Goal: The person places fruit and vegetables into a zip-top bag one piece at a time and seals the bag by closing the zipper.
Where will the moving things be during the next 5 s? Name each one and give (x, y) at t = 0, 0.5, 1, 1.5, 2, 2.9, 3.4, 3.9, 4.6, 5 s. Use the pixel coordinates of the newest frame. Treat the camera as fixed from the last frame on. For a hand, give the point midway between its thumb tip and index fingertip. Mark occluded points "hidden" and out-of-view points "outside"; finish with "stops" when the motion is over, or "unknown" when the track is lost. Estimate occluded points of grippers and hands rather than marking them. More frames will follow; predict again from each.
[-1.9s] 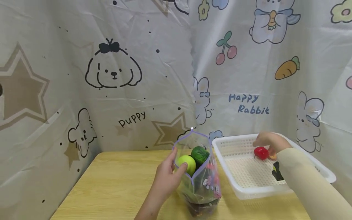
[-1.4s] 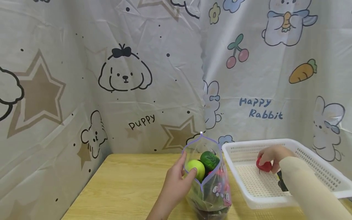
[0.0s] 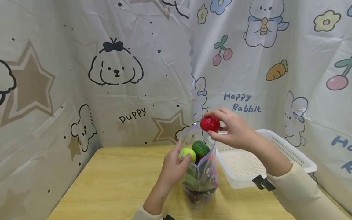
dark red apple with stem: (210, 124) (204, 130) (193, 141) stops
red and yellow peach: (263, 146) (263, 146) (263, 146) (263, 146) (263, 146) (263, 146) (259, 149) (256, 150) (235, 137) (211, 140)
right hand: (202, 124) (196, 131) (202, 132) (210, 133) (228, 131) unknown

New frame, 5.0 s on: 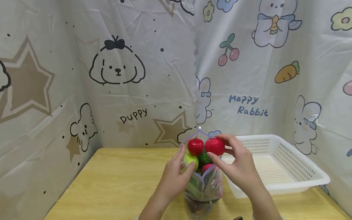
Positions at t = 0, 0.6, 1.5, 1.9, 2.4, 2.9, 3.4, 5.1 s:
clear zip-top bag with purple zipper: (202, 172) (202, 173) (201, 174) (200, 175) (198, 183) (201, 186) (188, 184) (192, 180)
dark red apple with stem: (195, 147) (195, 147) (195, 147) (193, 147) (180, 158) (182, 169) (181, 166) (192, 159)
red and yellow peach: (215, 147) (211, 148) (204, 162) (202, 159) (196, 163) (201, 169) (192, 161) (197, 162)
right hand: (207, 144) (202, 147) (192, 173) (200, 166) (207, 177) (217, 172) (218, 163) unknown

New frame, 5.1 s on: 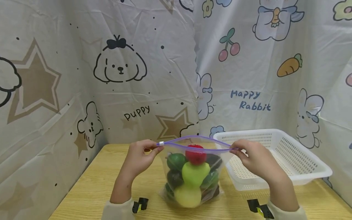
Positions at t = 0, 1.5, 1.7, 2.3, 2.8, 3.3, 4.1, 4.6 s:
left hand: (161, 148) (164, 146) (164, 145) (161, 148) (158, 149) (157, 150) (156, 152) (155, 153)

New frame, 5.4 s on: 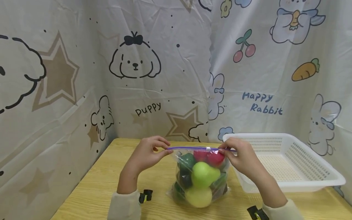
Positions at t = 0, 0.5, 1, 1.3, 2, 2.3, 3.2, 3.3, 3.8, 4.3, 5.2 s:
clear zip-top bag with purple zipper: (200, 175) (201, 174) (200, 176) (200, 175) (201, 176) (202, 176) (193, 172) (191, 170) (189, 168) (190, 167) (192, 157)
dark red apple with stem: (201, 155) (200, 153) (201, 153) (201, 154) (199, 156) (200, 156) (190, 151) (187, 150) (186, 148) (191, 149) hidden
red and yellow peach: (216, 158) (215, 158) (216, 162) (215, 161) (213, 162) (213, 162) (205, 157) (201, 156) (200, 154) (203, 155) (200, 139)
left hand: (168, 150) (169, 150) (175, 151) (173, 148) (181, 149) (186, 150) (176, 143) (173, 142) (171, 138) (178, 161) (183, 152)
right hand: (214, 150) (213, 147) (215, 154) (215, 151) (204, 149) (203, 150) (215, 148) (218, 147) (221, 145) (201, 158) (200, 156)

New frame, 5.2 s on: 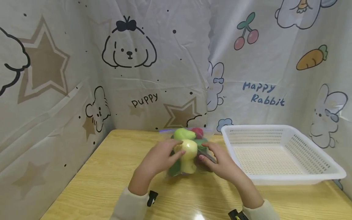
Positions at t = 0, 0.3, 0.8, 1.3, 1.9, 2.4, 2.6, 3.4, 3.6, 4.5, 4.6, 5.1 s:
clear zip-top bag with purple zipper: (189, 152) (188, 149) (189, 149) (189, 150) (189, 150) (192, 151) (193, 154) (188, 155) (189, 154) (190, 156) (190, 156) (191, 163)
red and yellow peach: (197, 133) (196, 133) (198, 132) (198, 134) (198, 135) (200, 136) (200, 136) (196, 136) (199, 136) (200, 136) (200, 135) (200, 140)
left hand: (179, 146) (179, 150) (180, 154) (184, 156) (183, 157) (185, 156) (185, 156) (180, 161) (185, 156) (183, 151) (178, 150) (172, 164)
right hand: (197, 150) (195, 153) (197, 157) (194, 155) (190, 157) (191, 157) (196, 159) (193, 163) (190, 168) (189, 151) (195, 148) (203, 151)

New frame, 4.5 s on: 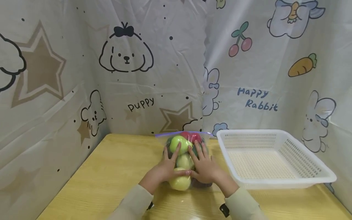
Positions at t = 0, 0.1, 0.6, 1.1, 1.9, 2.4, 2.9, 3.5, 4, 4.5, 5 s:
clear zip-top bag with purple zipper: (186, 160) (186, 160) (187, 167) (184, 160) (183, 164) (186, 167) (184, 171) (183, 175) (183, 178) (184, 174) (183, 174)
dark red apple with stem: (186, 136) (186, 136) (187, 141) (188, 129) (177, 138) (183, 141) (180, 145) (180, 150) (179, 153) (182, 147) (179, 146)
red and yellow peach: (196, 140) (195, 139) (196, 143) (201, 139) (187, 145) (187, 151) (187, 153) (193, 156) (189, 164) (189, 156) (186, 154)
left hand: (179, 154) (173, 154) (168, 168) (166, 147) (169, 141) (171, 152) (170, 153) (174, 162) unknown
right hand: (185, 155) (191, 151) (198, 155) (198, 145) (190, 148) (190, 150) (190, 151) (185, 152) (189, 154) (188, 154) (188, 150)

